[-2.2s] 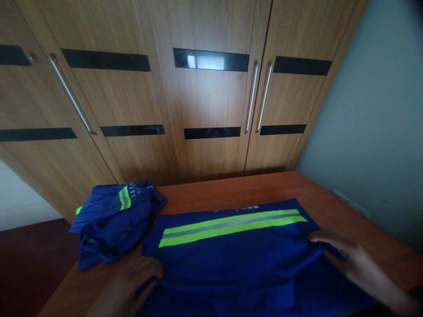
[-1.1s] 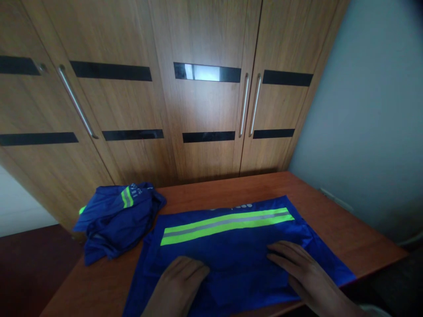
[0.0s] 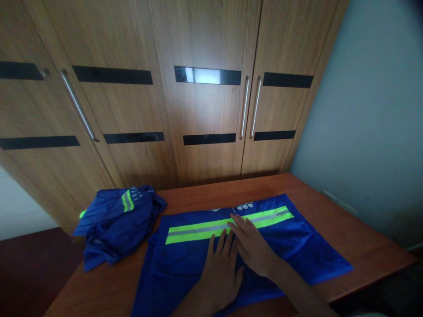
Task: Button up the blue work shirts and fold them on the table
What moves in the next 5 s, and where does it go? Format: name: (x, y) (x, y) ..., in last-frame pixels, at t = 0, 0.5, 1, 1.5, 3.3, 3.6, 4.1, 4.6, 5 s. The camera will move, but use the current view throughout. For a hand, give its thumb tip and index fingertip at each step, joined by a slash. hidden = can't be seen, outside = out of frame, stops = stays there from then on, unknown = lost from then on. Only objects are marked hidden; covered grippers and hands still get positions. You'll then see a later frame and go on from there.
blue work shirt with reflective stripe: (237, 254) (237, 253) (237, 254) (237, 253) (230, 252) (228, 249) (223, 251) (213, 253) (208, 257)
left hand: (243, 269)/(243, 239) (233, 251)/(228, 222) (196, 246)/(194, 226) (224, 255)/(224, 232) (254, 238)/(250, 220) (275, 314)/(269, 273) (216, 288)/(217, 255) (171, 264)/(181, 254) (177, 249)/(172, 233)
right hand: (241, 243)/(229, 225) (235, 232)/(232, 217) (275, 216)/(277, 205) (293, 210)/(294, 216) (240, 194)/(233, 186) (246, 186)/(241, 180) (233, 187)/(230, 181) (174, 237)/(180, 221) (190, 244)/(188, 231)

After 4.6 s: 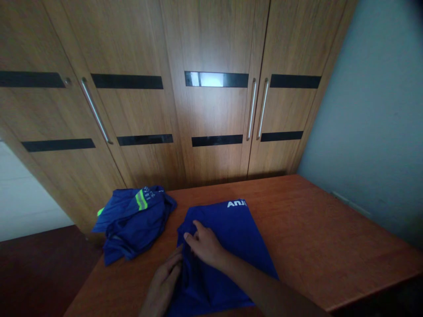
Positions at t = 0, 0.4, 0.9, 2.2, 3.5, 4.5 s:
blue work shirt with reflective stripe: (225, 251) (219, 255) (219, 253) (245, 238) (271, 199) (278, 195)
left hand: (185, 260)/(194, 251) (190, 246)/(184, 231) (181, 249)/(176, 225) (226, 253)/(225, 228) (253, 212)/(249, 199) (240, 229)/(242, 218)
right hand: (187, 234)/(191, 219) (204, 241)/(201, 228) (239, 249)/(234, 231) (261, 230)/(254, 215) (266, 205)/(266, 197) (257, 210)/(258, 200)

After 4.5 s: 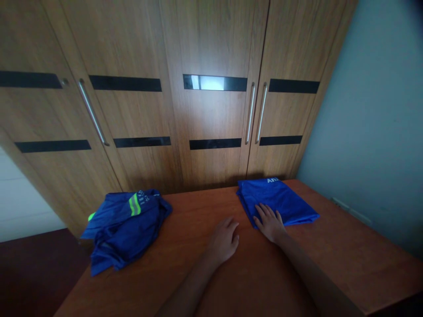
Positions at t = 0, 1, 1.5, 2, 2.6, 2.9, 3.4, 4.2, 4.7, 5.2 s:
blue work shirt with reflective stripe: (127, 227) (127, 227) (127, 227) (130, 227) (180, 228) (205, 236) (209, 238) (210, 241) (208, 242) (206, 241)
left hand: (236, 237)/(239, 225) (205, 240)/(210, 231) (177, 215)/(178, 204) (133, 230)/(136, 219) (185, 223)/(173, 210) (212, 233)/(200, 214) (204, 235)/(204, 222) (197, 232)/(199, 234) (197, 233)/(198, 231) (214, 233)/(212, 210)
right hand: (255, 217)/(256, 206) (247, 218)/(243, 208) (231, 229)/(224, 229) (230, 228)/(224, 230) (227, 225)/(224, 218) (226, 227)/(227, 210) (229, 223)/(227, 212) (236, 215)/(232, 210) (231, 219)/(230, 210) (224, 227)/(219, 213)

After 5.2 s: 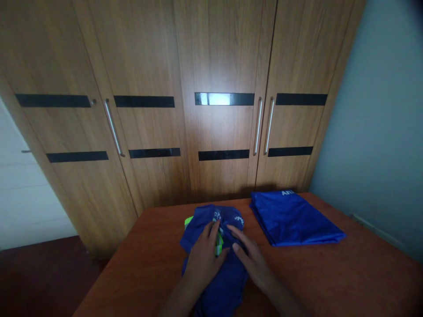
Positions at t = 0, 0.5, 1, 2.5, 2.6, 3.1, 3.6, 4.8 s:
blue work shirt with reflective stripe: (217, 257) (210, 238) (211, 246) (221, 264) (221, 263) (227, 269) (229, 277) (219, 185)
left hand: (224, 248)/(222, 223) (146, 223)/(145, 222) (125, 233)/(128, 230) (166, 233)/(169, 229) (165, 235)/(167, 229) (150, 241)/(152, 232) (172, 259)/(175, 246) (184, 73)/(158, 21)
right hand: (235, 243)/(230, 227) (262, 225)/(260, 225) (287, 192)/(281, 185) (249, 222)/(245, 223) (251, 218)/(247, 219) (279, 223)/(278, 224) (273, 251)/(267, 242) (255, 40)/(257, 8)

